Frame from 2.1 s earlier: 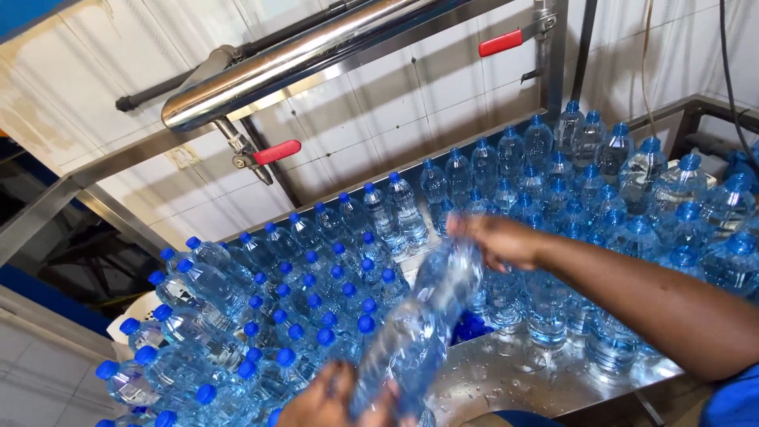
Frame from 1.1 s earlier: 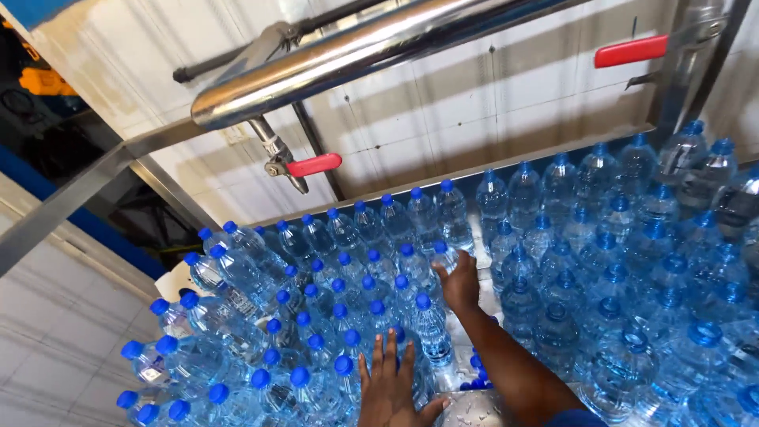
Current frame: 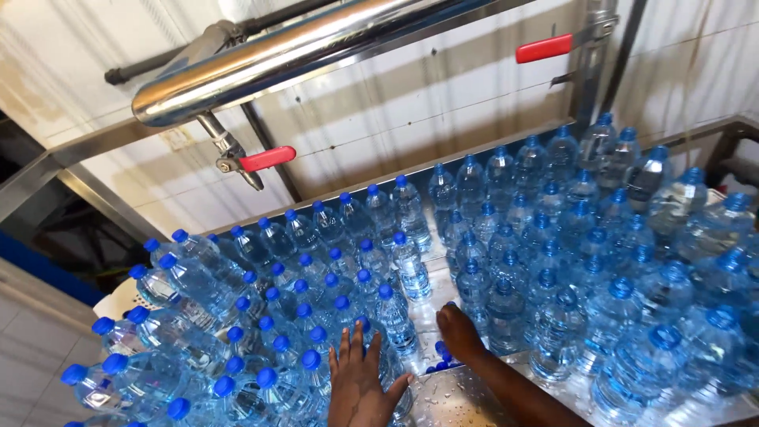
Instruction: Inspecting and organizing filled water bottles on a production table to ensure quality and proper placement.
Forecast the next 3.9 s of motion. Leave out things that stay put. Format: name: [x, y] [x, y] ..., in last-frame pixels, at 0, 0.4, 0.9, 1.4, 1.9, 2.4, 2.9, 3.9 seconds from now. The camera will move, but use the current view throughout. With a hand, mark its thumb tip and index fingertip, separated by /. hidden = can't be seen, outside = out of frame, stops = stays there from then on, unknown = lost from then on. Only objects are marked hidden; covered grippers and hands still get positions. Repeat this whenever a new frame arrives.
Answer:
clear water bottle: hidden [476, 302] [473, 311] [392, 287] [374, 313] [360, 320] [394, 350] [383, 332]
left hand: [412, 373]/[377, 332] [416, 369]/[384, 334] [416, 370]/[382, 331] [275, 295]/[338, 281] [290, 322]/[320, 324] [300, 369]/[280, 330] [385, 421]/[340, 356] [339, 407]/[305, 353]
right hand: [439, 313]/[440, 326] [463, 270]/[462, 254] [461, 276]/[460, 272] [469, 219]/[452, 204] [463, 238]/[440, 241] [440, 233]/[426, 250] [439, 256]/[437, 281] [474, 220]/[463, 242]

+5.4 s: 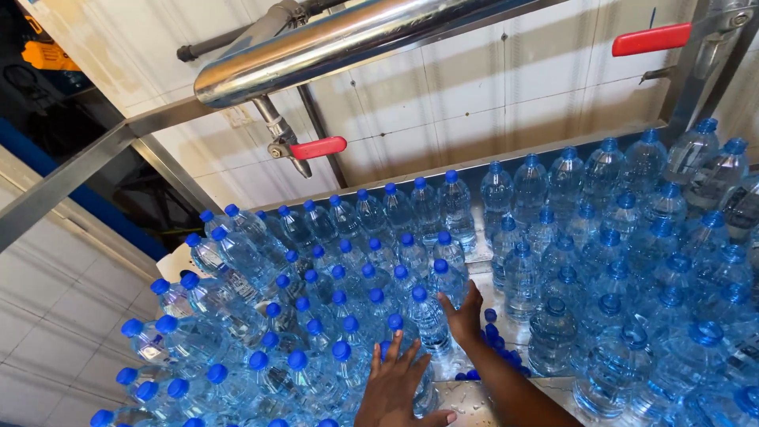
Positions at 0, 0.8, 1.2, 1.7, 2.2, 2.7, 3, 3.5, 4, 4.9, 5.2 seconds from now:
clear water bottle: hidden hidden hidden hidden [600, 391] [600, 391] [600, 391] [601, 385] outside [408, 367] [410, 344]
blue bottle cap: hidden hidden hidden hidden hidden [485, 321] [575, 324] hidden hidden [538, 343] [527, 307]
left hand: [455, 413]/[431, 355] [455, 404]/[431, 351] [452, 397]/[432, 346] [453, 401]/[435, 351] [450, 404]/[432, 353] [452, 398]/[437, 354] [449, 401]/[439, 355] [445, 406]/[439, 359] [427, 379]/[424, 340] [329, 327]/[353, 328] [345, 347]/[337, 315]
right hand: [440, 292]/[472, 279] [441, 312]/[469, 270] [446, 334]/[454, 310] [446, 346]/[457, 319] [487, 340]/[489, 338] [475, 330]/[479, 329] [571, 311]/[574, 312] [601, 314]/[617, 296] [567, 351]/[559, 335] [531, 336]/[537, 308] [522, 260]/[515, 284]

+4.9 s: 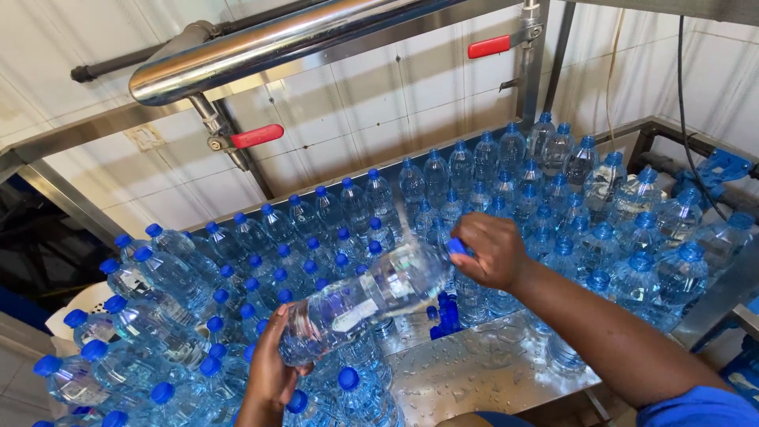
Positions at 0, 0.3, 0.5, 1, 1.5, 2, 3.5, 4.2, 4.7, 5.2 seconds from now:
clear water bottle: [365, 302] [364, 290] [365, 308] [411, 286] [401, 311] [395, 321] stops
clear water bottle: hidden hidden hidden hidden [472, 285] [472, 285] [470, 288] [469, 286] [408, 271] [390, 279]
blue bottle cap: [457, 248] [449, 248] [464, 284] [464, 209] [386, 281] [385, 288] stops
left hand: [284, 308]/[307, 307] [306, 309]/[293, 288] [280, 299]/[295, 293] [387, 349]/[407, 372] [387, 333]/[354, 304] [388, 333]/[359, 306] [411, 340]/[386, 305] [385, 318]/[361, 292] [365, 295]/[339, 250] [307, 299]/[324, 301]
right hand: [453, 257]/[455, 244] [440, 220]/[438, 243] [464, 299]/[468, 273] [458, 179]/[447, 214] [380, 284]/[384, 280] [398, 255]/[389, 273] [457, 251]/[460, 256] [461, 257]/[466, 263] [470, 217]/[451, 231] [480, 215]/[462, 216]

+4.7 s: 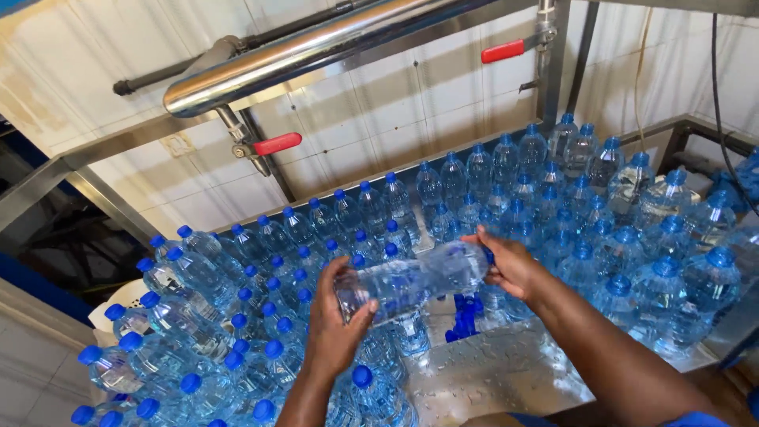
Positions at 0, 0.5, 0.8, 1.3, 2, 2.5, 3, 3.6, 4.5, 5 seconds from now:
clear water bottle: [412, 281] [394, 286] [380, 272] [403, 280] [469, 234] [430, 278] [422, 280] stops
clear water bottle: hidden hidden hidden hidden hidden [461, 259] [461, 259] [461, 259] [457, 276] [423, 275]
left hand: [372, 303]/[348, 259] [319, 305]/[336, 308] [304, 298]/[316, 296] [311, 301]/[335, 301] [413, 347]/[389, 290] [418, 343]/[393, 309] [421, 359]/[396, 322] [418, 347]/[396, 313] [405, 328]/[387, 300] [315, 265]/[370, 267]
right hand: [480, 228]/[461, 242] [484, 227]/[468, 228] [455, 241]/[443, 219] [498, 240]/[483, 244] [474, 209]/[482, 219] [401, 279]/[409, 279] [425, 300]/[421, 286] [458, 309]/[459, 313] [444, 237]/[456, 234] [498, 228]/[506, 239]

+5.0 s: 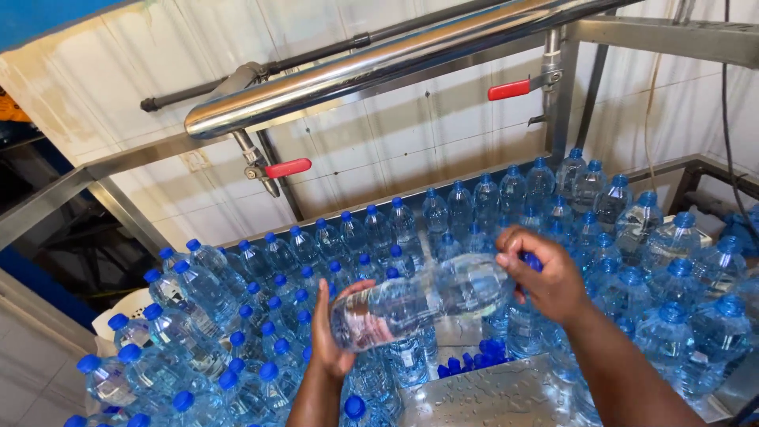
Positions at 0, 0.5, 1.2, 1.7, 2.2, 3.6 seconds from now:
clear water bottle: [425, 300] [417, 290] [412, 323] [452, 373] [436, 380] [412, 378]
left hand: [318, 283]/[372, 287] [350, 306]/[356, 295] [335, 317]/[346, 311] [393, 403]/[431, 425] [406, 388]/[378, 334] [419, 402]/[389, 347]
right hand: [501, 257]/[509, 269] [502, 237]/[486, 217] [511, 300]/[501, 283] [500, 283]/[503, 320] [410, 353]/[421, 344] [449, 246]/[450, 226]

